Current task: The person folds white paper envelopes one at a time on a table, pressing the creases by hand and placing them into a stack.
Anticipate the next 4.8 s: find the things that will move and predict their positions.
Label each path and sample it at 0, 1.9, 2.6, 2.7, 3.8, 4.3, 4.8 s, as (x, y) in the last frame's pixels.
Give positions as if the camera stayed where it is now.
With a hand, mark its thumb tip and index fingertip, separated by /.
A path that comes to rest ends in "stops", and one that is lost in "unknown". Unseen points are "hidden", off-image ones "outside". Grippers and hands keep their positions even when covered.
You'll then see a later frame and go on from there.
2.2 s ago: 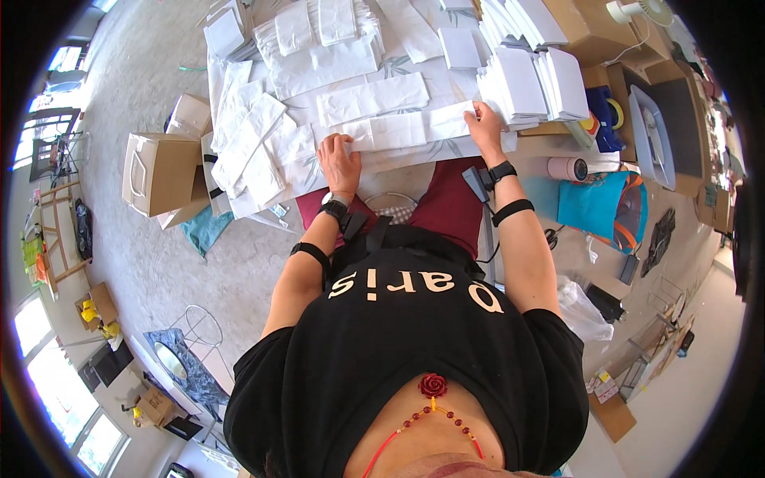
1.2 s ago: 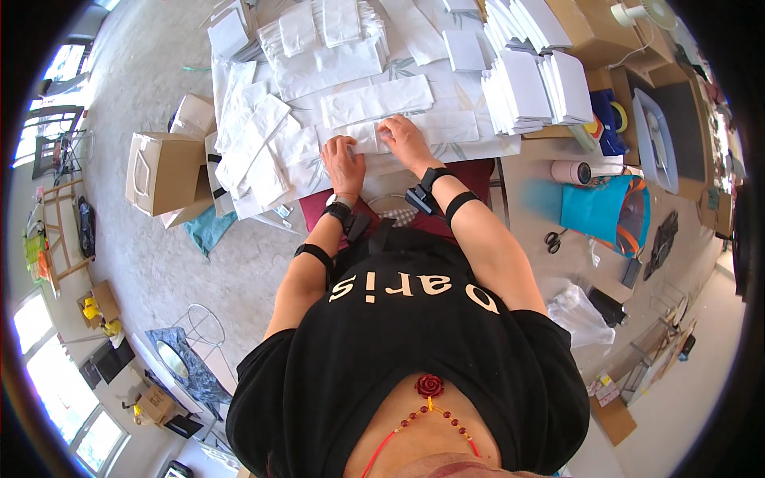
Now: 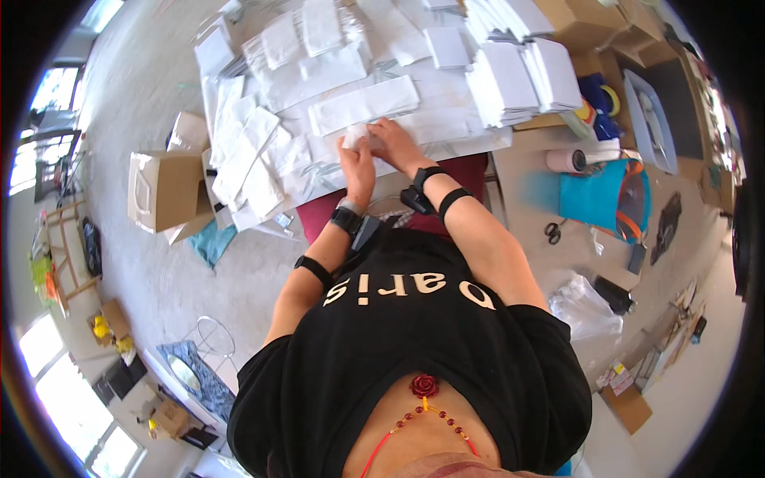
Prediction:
thin white paper sheet: (357, 135) (380, 138) (385, 136) (387, 135) hidden hidden (368, 147)
thin white paper sheet: (365, 104) (365, 104) (365, 104) (365, 104) (350, 110) (362, 95) (325, 104)
left hand: (359, 142)/(351, 134) (344, 146)/(339, 134) (377, 155)/(367, 128) (378, 155)/(367, 128) (390, 101)/(386, 102) (374, 91)/(371, 89) (322, 103)/(321, 104)
right hand: (366, 150)/(364, 133) (403, 128)/(405, 115) (406, 127)/(408, 113) (416, 123)/(417, 110) (386, 141)/(384, 136) (384, 141)/(382, 138) (358, 116)/(358, 106)

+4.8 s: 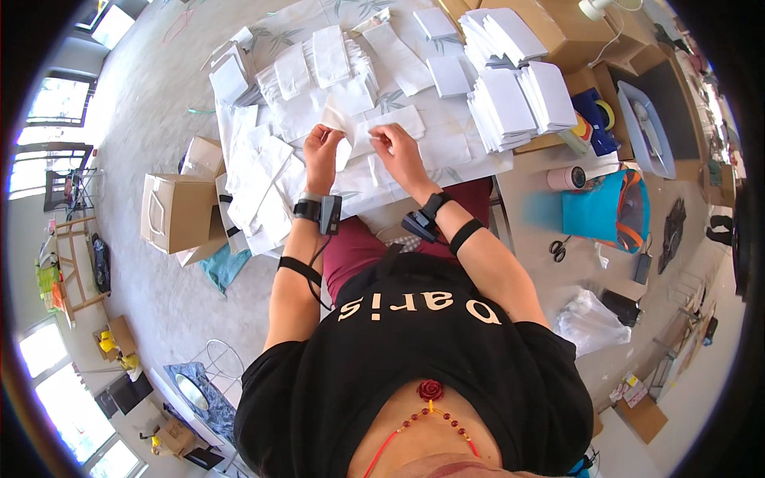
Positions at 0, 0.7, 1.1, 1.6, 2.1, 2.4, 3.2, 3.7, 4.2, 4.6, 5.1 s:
thin white paper sheet: (339, 131) (331, 143) (340, 140) (362, 153) (371, 155) (368, 157) (382, 162) (382, 166) (383, 166) (381, 167) (389, 161)
thin white paper sheet: hidden hidden hidden hidden (344, 157) (345, 157) (350, 159) (335, 171) (331, 166) (332, 169) (331, 174)
left hand: (338, 130)/(337, 131) (331, 155)/(332, 152) (341, 154)/(339, 149) (345, 152)/(345, 148) (322, 159)/(326, 157) (327, 159)/(330, 157) (335, 170)/(340, 166) (348, 180)/(325, 176) stops
right hand: (371, 144)/(371, 134) (343, 156)/(341, 148) (350, 153)/(351, 146) (376, 144)/(377, 142) (393, 147)/(390, 146) (386, 152)/(387, 146) (395, 153)/(407, 139) (405, 153)/(413, 136) (407, 152)/(411, 136) (400, 157)/(403, 145) (424, 149)/(427, 145)

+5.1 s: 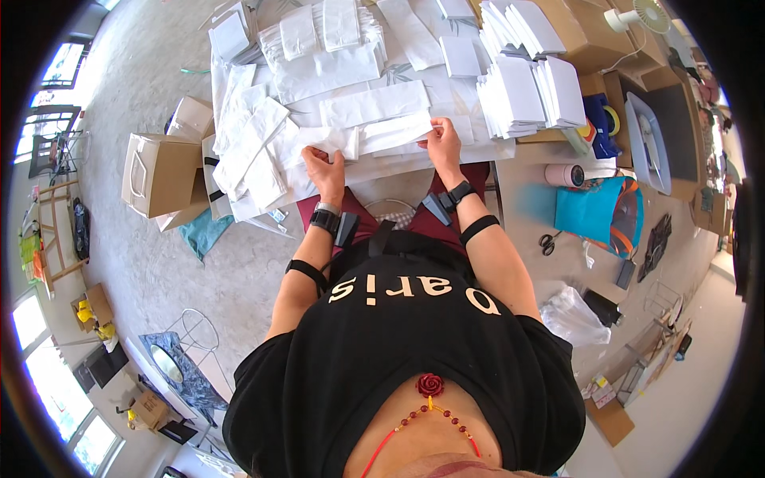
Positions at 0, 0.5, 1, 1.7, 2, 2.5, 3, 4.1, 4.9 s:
thin white paper sheet: (388, 134) (387, 137) (385, 138) (384, 139) (383, 140) (400, 136) (402, 135) (382, 138) (405, 135)
thin white paper sheet: (326, 141) (324, 140) (323, 141) (323, 143) (321, 143) (367, 122) (377, 117) (330, 133) (334, 165)
left hand: (339, 151)/(317, 149) (334, 149)/(316, 148) (333, 150)/(314, 151) (333, 153)/(310, 150) (331, 155)/(303, 150) (388, 144)/(393, 134) (392, 140)/(382, 122) (321, 143)/(310, 142) (392, 151)/(402, 129)

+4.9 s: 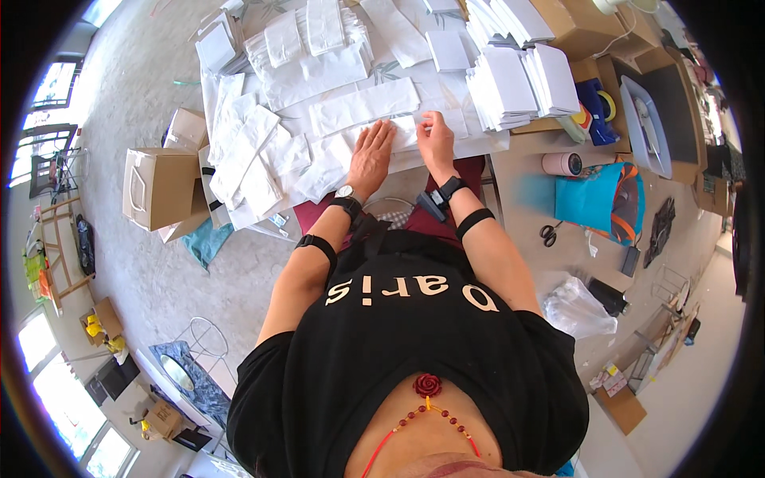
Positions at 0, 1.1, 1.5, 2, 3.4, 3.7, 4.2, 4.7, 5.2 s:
thin white paper sheet: (455, 123) (436, 127) (427, 128) (416, 124) (394, 134) (394, 135) (390, 134) (373, 140) (373, 140)
thin white paper sheet: (397, 134) (360, 138) stops
left hand: (385, 150)/(393, 128) (385, 149)/(392, 128) (408, 141)/(409, 120) (410, 142)/(409, 121) (367, 133)/(362, 138) (368, 134)/(361, 138) (362, 137)/(353, 131) (313, 183)/(291, 180) (304, 175)/(298, 176)
right hand: (420, 125)/(425, 114) (455, 127)/(469, 121) (455, 126)/(461, 124) (418, 126)/(426, 112) (410, 126)/(408, 120) (412, 131)/(409, 122) (413, 142)/(408, 119) (407, 141)/(406, 115) (378, 150)/(373, 134)

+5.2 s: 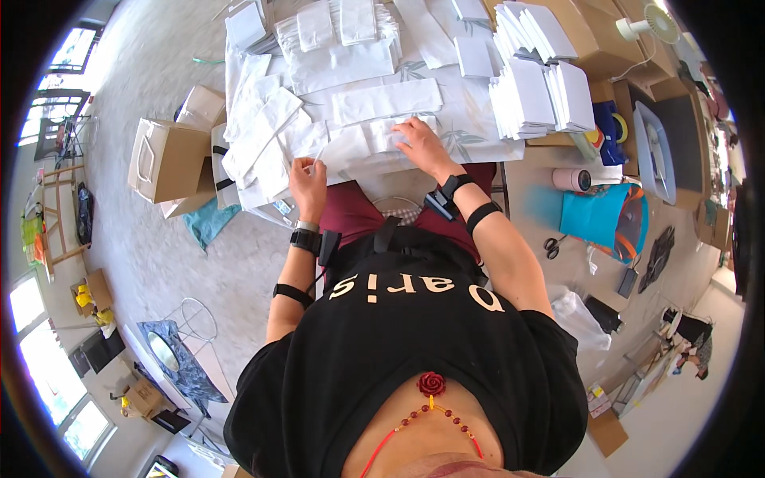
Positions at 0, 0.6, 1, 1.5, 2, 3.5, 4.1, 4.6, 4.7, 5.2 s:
thin white paper sheet: (339, 153) (370, 124) (376, 125) (379, 132) (390, 137) (424, 128) stops
left hand: (320, 162)/(313, 162) (350, 117)/(357, 105) (369, 134)/(348, 117) (356, 121)/(344, 120) (381, 131)/(378, 122) (365, 151)/(363, 140) stops
right hand: (396, 145)/(393, 130) (378, 121)/(377, 112) (397, 111)/(396, 106) (397, 119)/(397, 114) (375, 110)/(392, 109) (473, 121)/(475, 122) (475, 126)/(475, 128) (475, 132)/(478, 133) (474, 129)/(478, 131) (472, 132)/(482, 120)

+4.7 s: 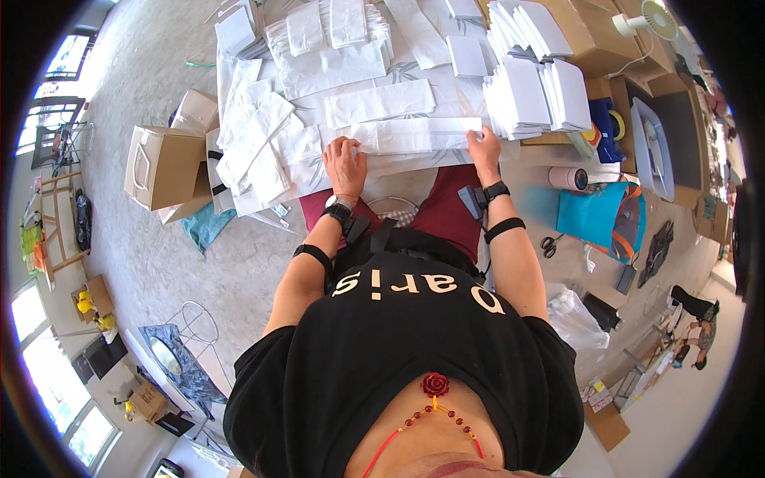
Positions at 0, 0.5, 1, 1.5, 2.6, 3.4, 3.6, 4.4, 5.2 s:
thin white paper sheet: (337, 134) (337, 134) (337, 134) (339, 138) (384, 135) (403, 135) (406, 133) (402, 136) hidden
thin white paper sheet: (416, 135) (415, 135) (465, 130) stops
left hand: (359, 154)/(357, 144) (359, 153)/(357, 144) (359, 153)/(356, 144) (344, 143)/(335, 142) (373, 134)/(376, 132) (349, 121)/(353, 117) (386, 143)/(378, 121) (399, 164)/(389, 130) (410, 101)/(406, 99)
right hand: (469, 129)/(473, 131) (467, 132)/(477, 120) (387, 140)/(383, 129) (383, 145)/(379, 128) (387, 148)/(383, 125) (424, 131)/(428, 123) (423, 132)/(429, 121) (408, 139)/(404, 128) (404, 143)/(400, 136)

